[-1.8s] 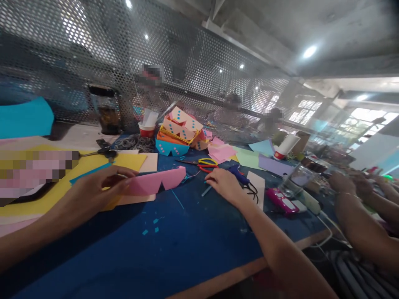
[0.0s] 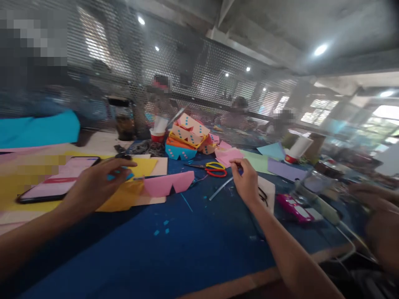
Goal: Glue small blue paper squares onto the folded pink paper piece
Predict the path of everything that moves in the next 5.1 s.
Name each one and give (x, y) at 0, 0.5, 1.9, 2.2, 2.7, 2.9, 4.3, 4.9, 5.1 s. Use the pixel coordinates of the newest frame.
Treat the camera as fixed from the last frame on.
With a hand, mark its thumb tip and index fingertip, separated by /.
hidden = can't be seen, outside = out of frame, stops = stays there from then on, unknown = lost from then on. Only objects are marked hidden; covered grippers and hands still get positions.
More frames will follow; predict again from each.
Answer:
blue paper rectangle: (122, 175) (121, 176) (159, 200) (157, 201) (157, 199) (160, 198) (157, 203) (160, 196) (157, 196)
left hand: (131, 171)/(134, 166) (126, 178)/(123, 168) (156, 204)/(154, 210) (159, 211)/(158, 215) (156, 211)/(159, 212) (158, 212)/(160, 210) (115, 171)/(128, 168) (155, 197)/(158, 193) (155, 205)/(157, 190)
right hand: (234, 164)/(230, 162) (228, 168)/(224, 167) (164, 197)/(165, 196) (165, 198)/(167, 196) (166, 195)/(167, 201) (168, 195)/(170, 202) (171, 195)/(173, 204) (167, 195)/(167, 202) (168, 192)/(170, 199)

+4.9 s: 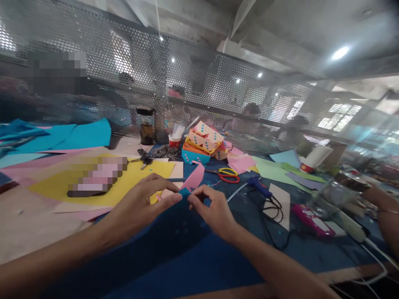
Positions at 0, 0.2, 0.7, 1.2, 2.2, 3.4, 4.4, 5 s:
blue paper rectangle: (182, 197) (180, 197) (189, 186) (181, 195) (177, 194) (177, 191) (185, 191) (184, 191)
red and yellow scissors: (223, 174) (223, 174) (223, 174) (223, 174) (218, 171) (204, 185) (214, 186) (211, 187)
left hand: (180, 198)/(180, 194) (179, 204)/(179, 191) (171, 195)/(174, 194) (184, 201)/(185, 189) (179, 199)/(177, 202) (182, 195)/(181, 197) (181, 203)/(182, 198) (179, 200)/(180, 198)
right hand: (190, 196)/(189, 203) (191, 194)/(191, 201) (204, 181)/(203, 187) (193, 192)/(193, 198) (218, 169)/(217, 169) (190, 195)/(191, 193) (199, 193)/(203, 191) (198, 194)/(202, 193)

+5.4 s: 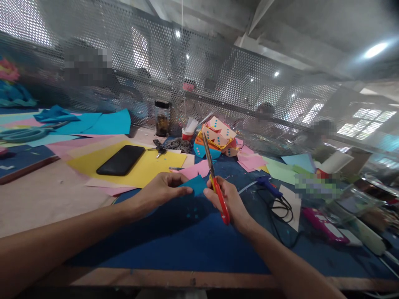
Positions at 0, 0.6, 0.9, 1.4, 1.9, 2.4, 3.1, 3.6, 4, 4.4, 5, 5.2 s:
blue paper rectangle: (196, 185) (191, 191) (186, 182) (174, 175) stops
red and yellow scissors: (214, 183) (207, 195) (214, 189) (209, 188) (208, 190) (208, 191) (207, 194) stops
left hand: (196, 191)/(192, 190) (198, 198)/(195, 203) (194, 185)/(193, 191) (187, 170)/(188, 174) (186, 170)/(188, 175) (187, 172)/(189, 176) (188, 174)/(190, 177) (187, 174)/(189, 177) (187, 174)/(189, 178) (187, 175)/(189, 178) (185, 169)/(186, 174) (184, 170)/(185, 175)
right hand: (203, 191)/(208, 190) (197, 199)/(200, 197) (206, 196)/(205, 191) (211, 197)/(213, 191) (211, 198)/(213, 193) (210, 199)/(213, 196) (209, 201)/(212, 199) (209, 202)/(211, 201) (210, 202)/(212, 203) stops

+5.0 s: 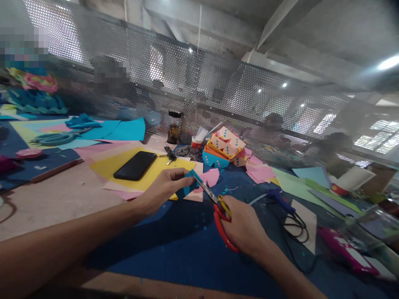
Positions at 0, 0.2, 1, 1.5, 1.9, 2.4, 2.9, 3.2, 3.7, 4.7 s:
blue paper rectangle: (187, 184) (187, 184) (187, 184) (187, 185) (174, 161) (169, 165) stops
red and yellow scissors: (218, 204) (217, 205) (217, 206) (216, 205) (225, 193) (235, 185) (240, 179) (244, 181) (245, 183) (249, 189)
left hand: (198, 178)/(197, 183) (197, 178)/(196, 183) (197, 179)/(197, 184) (197, 180)/(196, 185) (183, 159)/(183, 159) (207, 203)/(207, 199) (207, 195)/(205, 197) (212, 193)/(208, 197) (210, 192)/(207, 198) (212, 197)/(210, 201)
right hand: (221, 212)/(223, 214) (221, 213)/(223, 216) (222, 214)/(225, 218) (222, 214)/(224, 217) (226, 199)/(230, 206) (233, 188)/(237, 192) (237, 184)/(242, 186) (242, 184)/(248, 185) (243, 186)/(245, 184) (219, 188)/(219, 193)

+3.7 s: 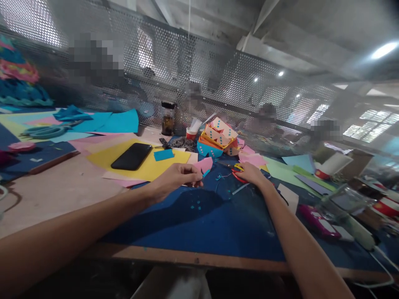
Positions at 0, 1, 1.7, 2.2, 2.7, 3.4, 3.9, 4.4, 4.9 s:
narrow blue paper strip: (206, 173) (207, 178) (205, 182) (204, 182) (201, 173) (202, 173) (202, 174) stops
left hand: (203, 177)/(201, 182) (205, 181)/(203, 185) (205, 185)/(203, 188) (204, 186)/(203, 188) (201, 179)/(199, 181) (201, 179)/(199, 182) (200, 179)/(198, 182) (201, 177)/(201, 182) (202, 176)/(201, 181)
right hand: (235, 173)/(237, 172) (211, 173)/(212, 178) (208, 177)/(209, 181) (206, 179)/(207, 182) (205, 183)/(202, 179) (201, 188)/(200, 186) (203, 187)/(198, 184) (202, 188)/(200, 186) (200, 190)/(198, 186)

